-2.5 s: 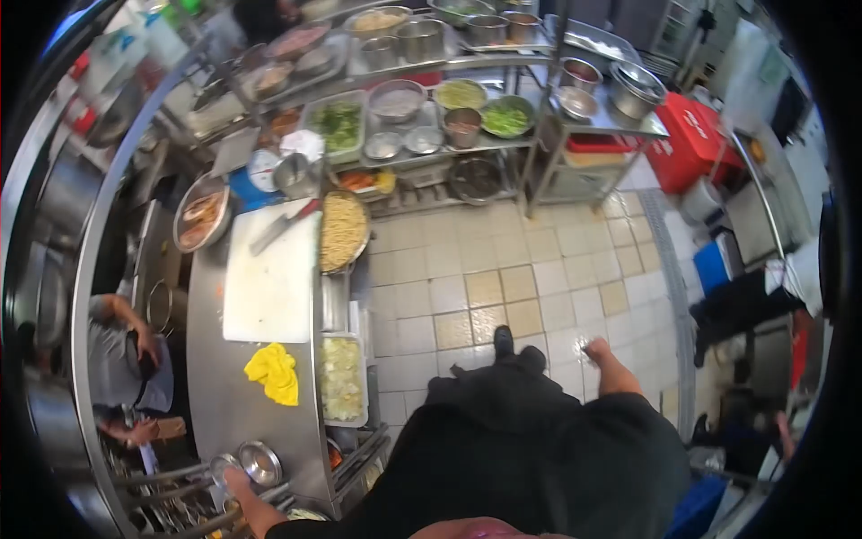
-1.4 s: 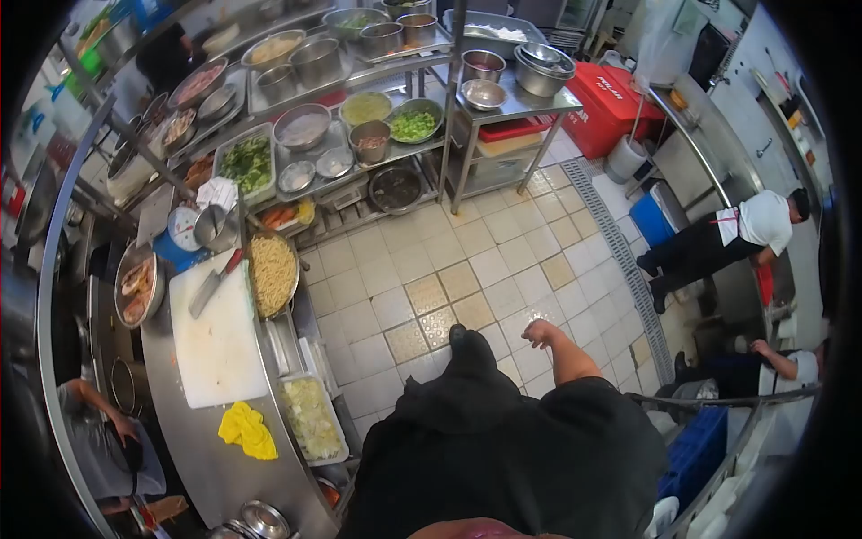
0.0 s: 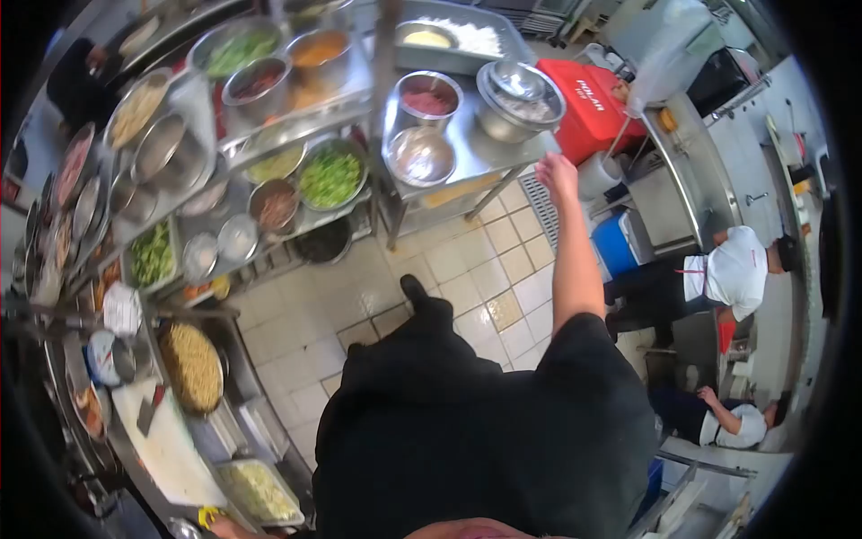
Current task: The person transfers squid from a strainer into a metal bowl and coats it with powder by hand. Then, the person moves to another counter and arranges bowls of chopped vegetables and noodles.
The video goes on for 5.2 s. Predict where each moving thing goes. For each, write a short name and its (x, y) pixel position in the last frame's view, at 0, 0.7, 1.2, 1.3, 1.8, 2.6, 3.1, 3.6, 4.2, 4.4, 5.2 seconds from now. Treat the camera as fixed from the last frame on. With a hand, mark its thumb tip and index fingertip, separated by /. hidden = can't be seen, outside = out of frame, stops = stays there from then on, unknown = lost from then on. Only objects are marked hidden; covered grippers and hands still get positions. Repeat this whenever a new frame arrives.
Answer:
medium steel mixing bowl: (516, 82) (480, 90) (433, 151) (426, 159) (420, 168) (405, 190) (398, 199) (403, 193) (438, 153) (462, 131) (487, 118)
wide steel strainer bowl: (521, 97) (521, 97) (521, 97) (521, 94) (541, 74) (521, 92) stops
raw squid pieces: hidden (534, 79) (534, 79) (534, 79) (555, 73) (519, 95) (529, 90) (522, 97) (547, 59) (561, 38) (523, 78)
left hand: (210, 511)/(204, 509) (463, 130)/(453, 128) (433, 167)/(420, 160) (426, 175)/(412, 166) (420, 182)/(410, 177) (409, 203)/(396, 197) (402, 213)/(391, 209) (407, 205)/(395, 201) (437, 167)/(427, 161) (455, 142)/(443, 131) (484, 127)/(476, 123)
right hand: (548, 156)/(544, 158) (513, 100)/(513, 100) (536, 100)/(540, 82) (554, 100)/(566, 87) (585, 71)/(585, 75) (530, 94)/(526, 79) (537, 75)/(535, 69) (511, 100)/(507, 87) (550, 44)/(549, 40) (563, 28)/(563, 22) (527, 75)/(522, 68)

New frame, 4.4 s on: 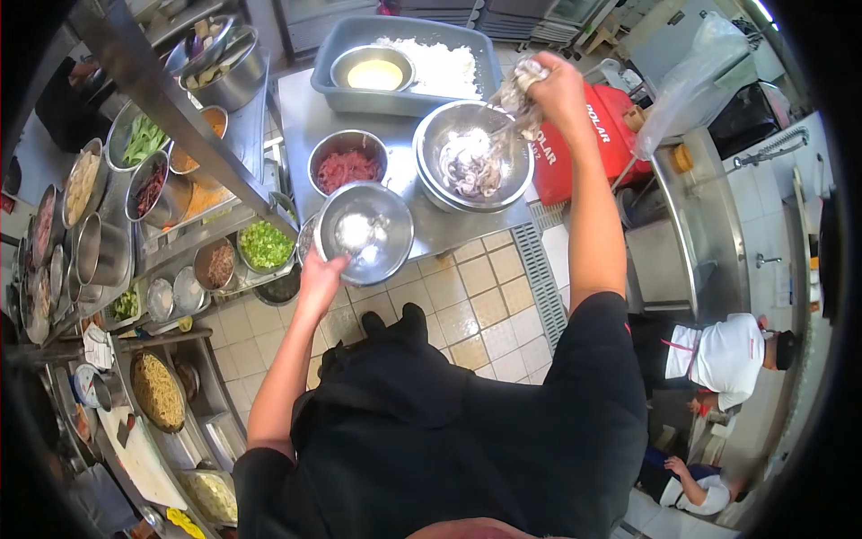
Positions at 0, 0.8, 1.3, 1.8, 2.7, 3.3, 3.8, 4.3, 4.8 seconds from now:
medium steel mixing bowl: (364, 233) (402, 212) (411, 226) (410, 227) (422, 228) (416, 236) (405, 242) stops
raw squid pieces: (519, 92) (430, 180) (414, 231) (412, 232) (425, 233) (418, 240) (405, 246) stops
left hand: (344, 260)/(337, 238) (387, 233)/(384, 220) (393, 249)/(392, 242) (391, 250)/(390, 242) (405, 250)/(408, 240) (398, 258)/(401, 251) (387, 265)/(390, 256) stops
right hand: (523, 75)/(527, 64) (436, 175)/(432, 161) (462, 176)/(454, 159) (503, 111)/(495, 94) (524, 65)/(519, 46) (480, 176)/(483, 164) (475, 147)/(475, 140) (482, 184)/(474, 172) (504, 119)/(503, 109)

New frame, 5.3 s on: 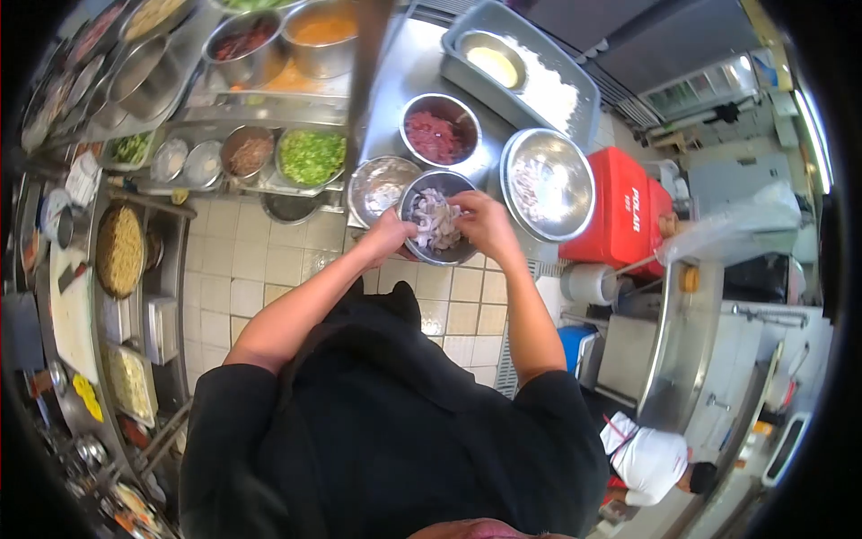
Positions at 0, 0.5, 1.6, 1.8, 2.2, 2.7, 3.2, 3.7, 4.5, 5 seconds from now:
medium steel mixing bowl: (440, 217) (276, 232) (26, 217) (28, 215) (26, 218) (32, 215) (102, 227) (159, 250) (123, 360) (119, 345)
raw squid pieces: (435, 220) (274, 233) (33, 213) (34, 210) (34, 212) (36, 214) (113, 225) (173, 251) (133, 354) (126, 341)
left hand: (415, 231)/(421, 218) (260, 258)/(264, 236) (26, 236)/(30, 232) (25, 231)/(31, 230) (21, 235)/(29, 238) (29, 235)/(34, 232) (94, 254)/(96, 248) (150, 277)/(149, 276) (131, 382)/(128, 380) (124, 361)/(125, 359)
right hand: (461, 218)/(457, 204) (296, 225)/(291, 216) (105, 227)/(108, 224) (112, 227)/(114, 224) (117, 224)/(119, 221) (154, 217)/(152, 212) (510, 194)/(505, 185) (160, 227)/(174, 209) (90, 339)/(87, 342) (129, 333)/(122, 331)

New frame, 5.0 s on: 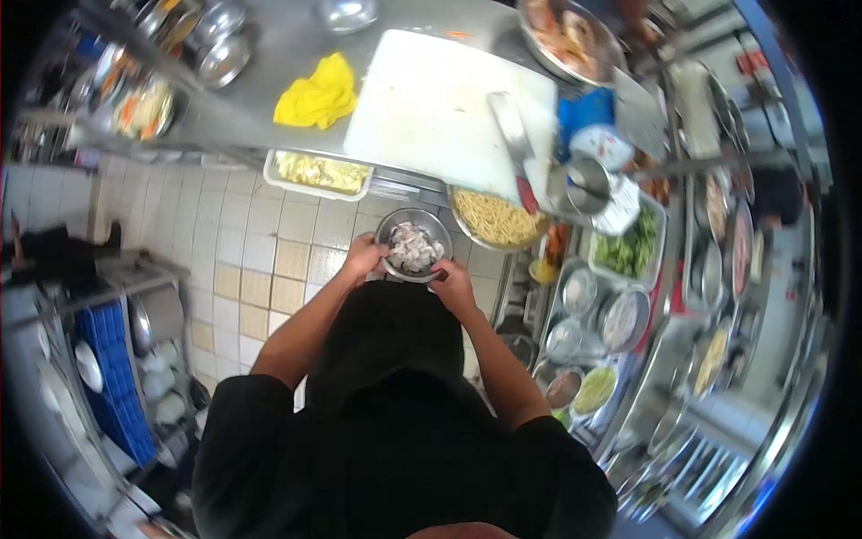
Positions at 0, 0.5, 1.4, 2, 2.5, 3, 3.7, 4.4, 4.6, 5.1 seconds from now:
medium steel mixing bowl: (412, 244) (430, 217) (405, 219) (424, 212) (441, 220) (409, 174) (354, 221) (341, 238) (340, 245) (336, 254)
raw squid pieces: (414, 248) (432, 215) (408, 215) (425, 207) (441, 213) (418, 196) (387, 173) (387, 173) (385, 170) (402, 168)
white basket of chopped cabbage: (318, 172) (318, 172) (308, 150) (317, 160) stops
clear plastic tub of white powder: (408, 181) (408, 181) (408, 181) (408, 181) (398, 164) (366, 173) stops
left hand: (388, 249)/(388, 243) (417, 164)/(416, 163) (327, 182)/(325, 185) (397, 180)/(396, 177) (398, 178)/(399, 183) (379, 225)/(382, 230) (348, 235)/(345, 230) (334, 254)/(326, 245) (332, 259)/(324, 250) (329, 267)/(324, 256)
right hand: (432, 281)/(435, 269) (441, 246)/(444, 238) (415, 247)/(417, 239) (430, 245)/(433, 236) (449, 248)/(453, 240) (433, 176)/(423, 190) (398, 206)/(398, 197) (394, 165)/(409, 157) (380, 179)/(390, 156) (413, 174)/(419, 156)

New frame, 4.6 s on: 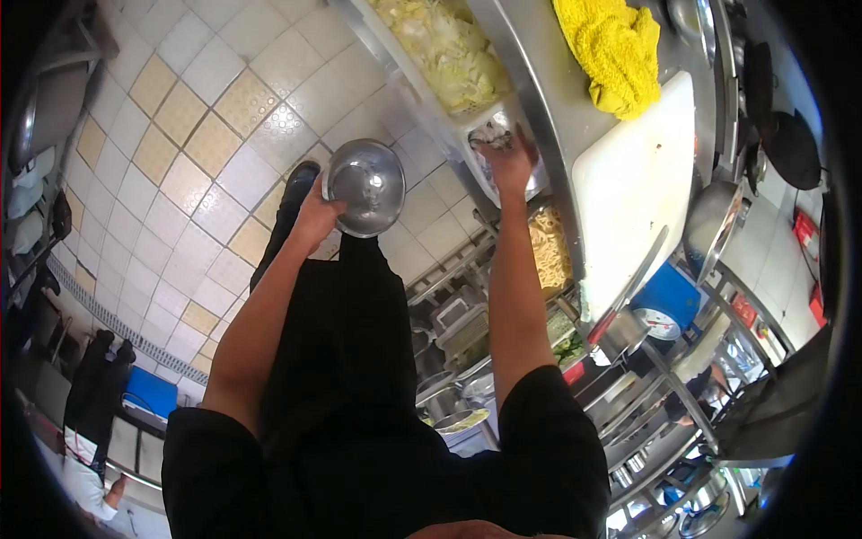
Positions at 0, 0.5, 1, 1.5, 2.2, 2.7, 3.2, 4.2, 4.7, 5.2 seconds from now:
medium steel mixing bowl: (364, 187) (351, 200) (348, 201) (354, 201) (369, 207) (396, 204) (439, 193) (428, 189) (394, 186) (432, 197)
raw squid pieces: (497, 144) (507, 154) (502, 150) (495, 130) (501, 142) (495, 134) (516, 190) (419, 186) (387, 184) (399, 192)
left hand: (341, 205)/(330, 172) (333, 218)/(327, 184) (331, 219)/(323, 184) (334, 217)/(326, 183) (349, 221)/(341, 187) (378, 219)/(368, 185) (421, 204)/(417, 170) (403, 199)/(402, 174) (366, 206)/(360, 174) (363, 234)/(372, 183)
right hand: (483, 149)/(513, 132) (513, 173)/(535, 163) (505, 158)/(521, 152) (488, 147)/(507, 141) (490, 144)/(511, 138) (479, 139)/(506, 140) (550, 171)/(560, 167) (490, 173)/(500, 166) (491, 157)/(492, 149) (392, 242)/(406, 191)

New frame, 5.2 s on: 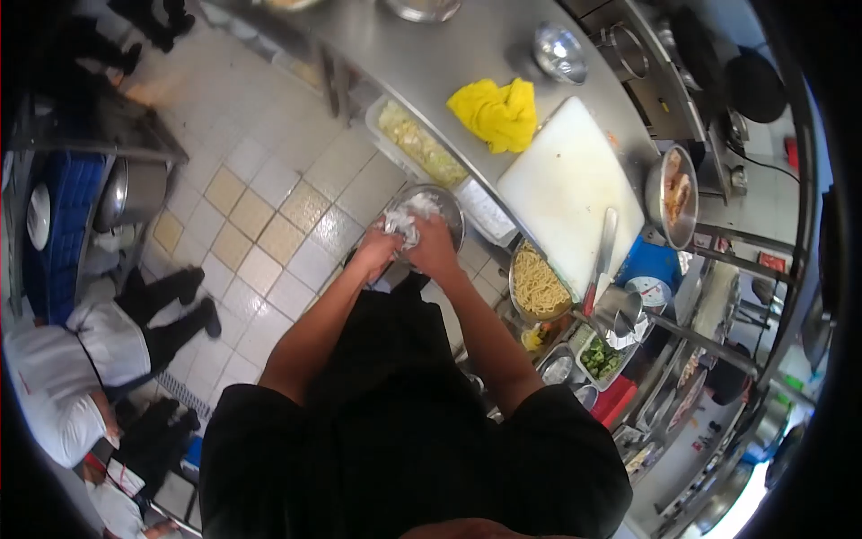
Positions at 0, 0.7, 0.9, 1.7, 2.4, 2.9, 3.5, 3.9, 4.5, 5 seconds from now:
medium steel mixing bowl: (428, 221) (506, 199) (543, 215) (553, 300) (569, 263) (587, 254) (606, 248) (591, 180) (275, 15) (151, 4)
raw squid pieces: (411, 218) (504, 195) (539, 211) (553, 296) (568, 257) (584, 249) (601, 243) (584, 176) (270, 19) (149, 6)
yellow cloth: (496, 112) (496, 112) (496, 112) (625, 153) (566, 89) (497, 194) (557, 202) (557, 202) (557, 202) hidden
small empty steel bowl: (560, 54) (560, 54) (560, 54) (560, 54) (560, 54) (560, 54) (542, 49) outside outside outside
left hand: (398, 243)/(400, 221) (466, 200)/(474, 185) (524, 170)/(523, 151) (626, 154)/(626, 151) (573, 103)/(564, 101) (517, 189)/(515, 185) (534, 47)/(518, 55) outside (209, 7)/(229, 15) (131, 21)/(136, 17)
right hand: (411, 241)/(413, 216) (542, 241)/(553, 225) (569, 254)/(573, 245) (543, 335)/(548, 329) (566, 303)/(569, 295) (584, 296)/(590, 288) (610, 290)/(612, 284) (601, 227)/(603, 216) (336, 40)/(346, 33) outside

